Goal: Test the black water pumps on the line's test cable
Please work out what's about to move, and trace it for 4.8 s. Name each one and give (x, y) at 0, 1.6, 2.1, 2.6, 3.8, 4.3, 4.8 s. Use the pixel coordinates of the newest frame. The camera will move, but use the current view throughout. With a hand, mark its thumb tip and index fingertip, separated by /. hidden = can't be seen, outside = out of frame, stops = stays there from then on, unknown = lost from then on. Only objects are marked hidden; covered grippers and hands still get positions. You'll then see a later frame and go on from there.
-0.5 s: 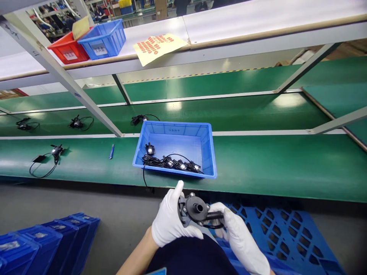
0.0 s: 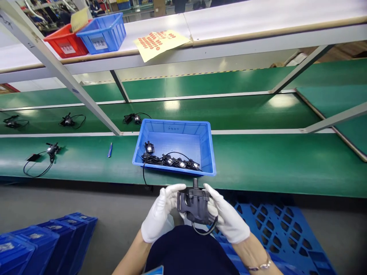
black water pump with cable: (195, 203) hidden (210, 79) (161, 115) stops
black water pump with cable: (149, 147) (149, 147) (149, 147) (149, 147) (160, 190) (166, 181) (175, 200)
left hand: (161, 186)/(184, 186) (162, 152)/(160, 158) (191, 88)/(188, 90) (152, 99)/(154, 103) (145, 170)/(164, 179) (160, 175)/(174, 177) (175, 214)/(169, 181)

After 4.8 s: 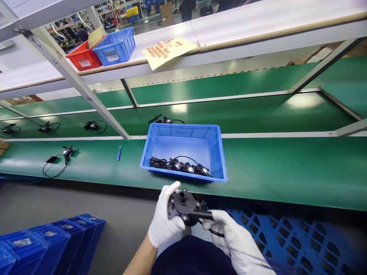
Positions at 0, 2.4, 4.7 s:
black water pump with cable: (183, 206) (170, 218) (194, 111)
left hand: (184, 222)/(177, 186) (151, 215)/(163, 198) (183, 112)/(181, 111)
right hand: (217, 223)/(201, 220) (177, 197)/(191, 223) (194, 117)/(197, 117)

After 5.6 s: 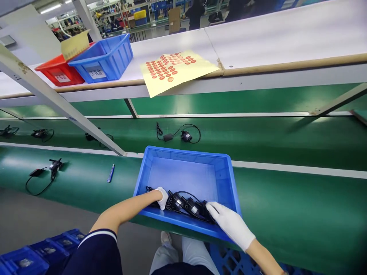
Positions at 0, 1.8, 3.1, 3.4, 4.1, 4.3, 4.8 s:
black water pump with cable: (208, 212) (199, 184) outside outside outside outside outside

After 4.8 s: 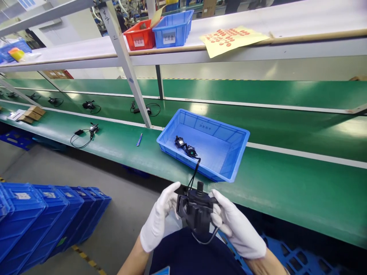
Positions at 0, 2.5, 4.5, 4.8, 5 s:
black water pump with cable: hidden (226, 96) (187, 106) stops
black water pump with cable: (191, 151) hidden (172, 178) (188, 198) (195, 200)
left hand: (160, 205)/(178, 183) (196, 105)/(195, 104) (166, 166)/(184, 177) (176, 178)/(198, 188) (211, 230)/(194, 182)
right hand: (211, 187)/(215, 216) (216, 113)/(218, 113) (195, 221)/(200, 236) (216, 221)/(210, 229) (232, 208)/(211, 215)

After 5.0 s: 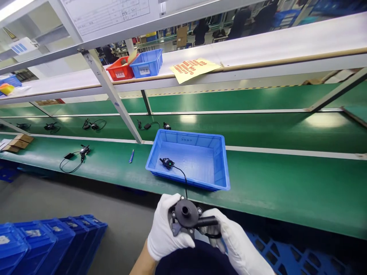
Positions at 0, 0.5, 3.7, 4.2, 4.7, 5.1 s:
black water pump with cable: (186, 215) (196, 215) outside (238, 109) (215, 118) (196, 126)
left hand: (195, 245)/(178, 196) (208, 252)/(185, 196) (193, 191)/(203, 193) (197, 109)/(199, 108) (178, 118)/(178, 118) (161, 157)/(161, 158)
right hand: (214, 218)/(200, 228) (223, 216)/(204, 229) unknown

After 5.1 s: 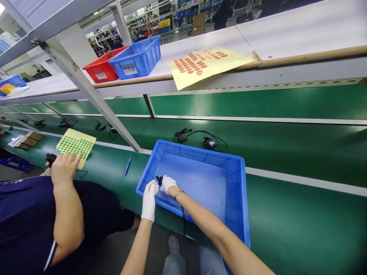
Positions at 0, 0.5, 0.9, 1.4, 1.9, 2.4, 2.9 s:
black water pump with cable: (161, 182) (190, 237) outside outside outside outside outside
left hand: (153, 183)/(155, 182) (180, 229)/(202, 248) outside unknown
right hand: (159, 185)/(163, 181) (195, 251)/(200, 228) outside unknown

